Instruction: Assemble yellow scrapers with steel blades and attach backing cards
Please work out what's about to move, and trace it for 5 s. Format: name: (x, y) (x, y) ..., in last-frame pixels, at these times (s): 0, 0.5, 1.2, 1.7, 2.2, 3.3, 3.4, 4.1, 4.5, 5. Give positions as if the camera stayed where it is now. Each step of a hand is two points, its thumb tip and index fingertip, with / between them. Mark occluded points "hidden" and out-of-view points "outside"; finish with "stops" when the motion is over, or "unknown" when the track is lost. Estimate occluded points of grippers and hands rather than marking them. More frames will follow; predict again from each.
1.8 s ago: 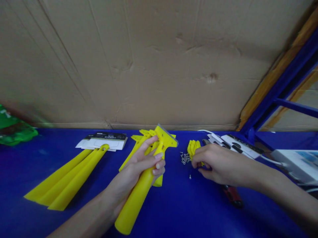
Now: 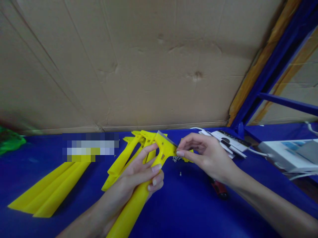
yellow scraper with steel blade: (142, 190) (137, 196) (137, 196) (133, 193) (137, 189) (141, 197) (142, 197) (144, 196) (143, 196) (140, 190)
small silver screw: (177, 151) (176, 151) (175, 150) (174, 149) (169, 148) (177, 159) (178, 158) hidden hidden (167, 150)
small silver screw: (180, 174) (180, 174) (180, 174) (180, 174) (180, 174) hidden hidden hidden hidden (159, 142)
left hand: (164, 165)/(160, 147) (163, 166)/(159, 146) (163, 171)/(162, 150) (160, 162)/(156, 143) (159, 159)/(152, 143) (168, 171)/(165, 152) (169, 171)/(165, 153) (169, 170)/(166, 150) (168, 170)/(167, 151) (161, 162)/(156, 145)
right hand: (174, 154)/(179, 151) (172, 152)/(179, 151) (175, 156)/(178, 140) (182, 145)/(185, 139) (184, 175)/(182, 175) (163, 152)/(172, 140) (165, 150)/(170, 139) (163, 150)/(165, 141) (162, 150)/(166, 141) (197, 157)/(212, 160)

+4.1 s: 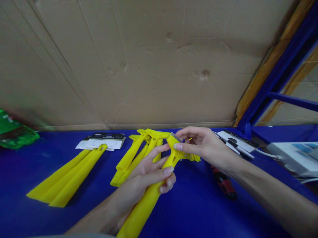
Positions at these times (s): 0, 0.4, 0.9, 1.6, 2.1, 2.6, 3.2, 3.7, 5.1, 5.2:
yellow scraper with steel blade: (153, 190) (152, 191) (148, 185) (151, 185) (147, 184) (147, 184) (147, 185) (146, 186) (152, 190) (150, 189)
small silver screw: hidden hidden (174, 148) (177, 146) (173, 145) (172, 145) (173, 145) (169, 143) (172, 149) (171, 146)
red and black screwdriver: (221, 178) (221, 178) (221, 178) (223, 171) (223, 134) (218, 145) (220, 145) hidden (219, 146) (216, 146)
left hand: (177, 166)/(173, 148) (176, 167)/(174, 148) (168, 159)/(162, 143) (173, 160)/(162, 141) (167, 157)/(157, 141) (168, 157)/(157, 142) (168, 157)/(157, 141) (167, 155)/(157, 142) (172, 160)/(160, 145) (170, 159)/(158, 144)
right hand: (171, 147)/(172, 139) (170, 147)/(173, 138) (203, 156)/(219, 159) (216, 163)/(226, 165) (228, 135)/(220, 132) (222, 145)/(219, 141) (224, 144)/(220, 141) unknown

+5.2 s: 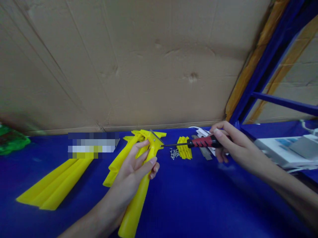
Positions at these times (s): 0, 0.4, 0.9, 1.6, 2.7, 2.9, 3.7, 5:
red and black screwdriver: (201, 142) (202, 142) (200, 142) (201, 138) (202, 142) (199, 140) (199, 141) (207, 140)
right hand: (211, 130)/(212, 135) (211, 129)/(211, 138) (210, 133)/(209, 138) (211, 136)/(208, 132) (211, 131)/(210, 138) (209, 139)/(207, 134) (207, 142)/(204, 136) (213, 140)/(212, 135)

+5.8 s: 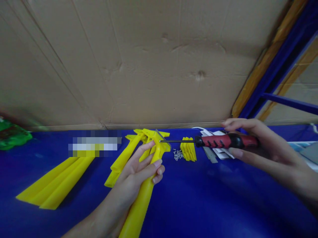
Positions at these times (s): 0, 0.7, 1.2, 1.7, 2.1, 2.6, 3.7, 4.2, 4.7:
left hand: (167, 161)/(156, 143) (168, 161)/(157, 139) (165, 160)/(154, 139) (165, 158)/(154, 140) (165, 158)/(151, 137) (166, 159)/(154, 139) (167, 160)/(150, 136) stops
right hand: (225, 147)/(223, 132) (231, 127)/(223, 133) (225, 137)/(218, 133) (227, 141)/(222, 131) (226, 140)/(219, 135) (226, 141)/(220, 133) (228, 143)/(224, 139) (229, 138)/(225, 135) (226, 137)/(220, 137)

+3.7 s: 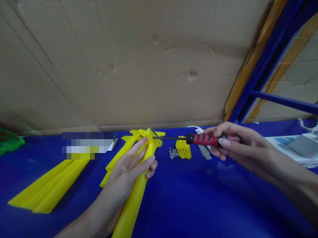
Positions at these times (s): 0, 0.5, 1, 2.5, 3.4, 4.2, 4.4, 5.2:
yellow scraper with steel blade: (138, 186) (139, 186) (138, 187) (141, 186) (139, 184) (138, 178) (138, 173) (166, 153)
small silver screw: hidden hidden hidden hidden hidden (160, 141) (157, 136) (183, 121)
small silver screw: (153, 138) (155, 138) (153, 138) (155, 139) (153, 136) (147, 135) (143, 133) (167, 117)
red and black screwdriver: (202, 139) (203, 137) (200, 137) (202, 140) (201, 140) (210, 135) (206, 134) (207, 160)
left hand: (160, 158)/(145, 136) (161, 159)/(146, 137) (159, 157)/(146, 136) (160, 157)/(148, 137) (158, 154)/(145, 133) (153, 148)/(143, 135) (148, 145)/(140, 134) (178, 126)/(179, 128)
right hand: (216, 138)/(213, 136) (217, 134)/(214, 132) (214, 133)/(210, 134) (208, 135)/(204, 135) (205, 143)/(204, 137) (211, 127)/(212, 133) (209, 131)/(202, 127) (214, 134)/(211, 136)

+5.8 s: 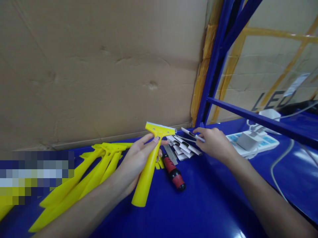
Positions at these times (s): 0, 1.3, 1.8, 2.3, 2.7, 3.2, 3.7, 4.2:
yellow scraper with steel blade: (151, 161) (111, 157) (124, 155) (136, 164) (144, 192) (140, 175) (127, 178) (104, 187)
small silver screw: (168, 132) (76, 143) (96, 136) (118, 138) hidden hidden hidden hidden
small silver screw: (154, 128) (65, 163) (87, 157) hidden hidden hidden hidden hidden
black and white backing card: (193, 136) (148, 155) (155, 160) (141, 166) (129, 162) (145, 141) (149, 149) (137, 158)
left hand: (162, 138)/(162, 139) (95, 154)/(93, 148) (103, 151)/(106, 145) (110, 157)/(109, 154) (108, 152)/(123, 150) (139, 195)/(129, 150) (132, 188)/(127, 169) (117, 185)/(124, 160)
right hand: (199, 139)/(192, 133) (141, 171)/(152, 171) (146, 168)/(140, 156) (129, 178)/(132, 159) (118, 163)/(130, 154) (139, 141)/(145, 132) (144, 148)/(157, 147) (135, 160)/(142, 148)

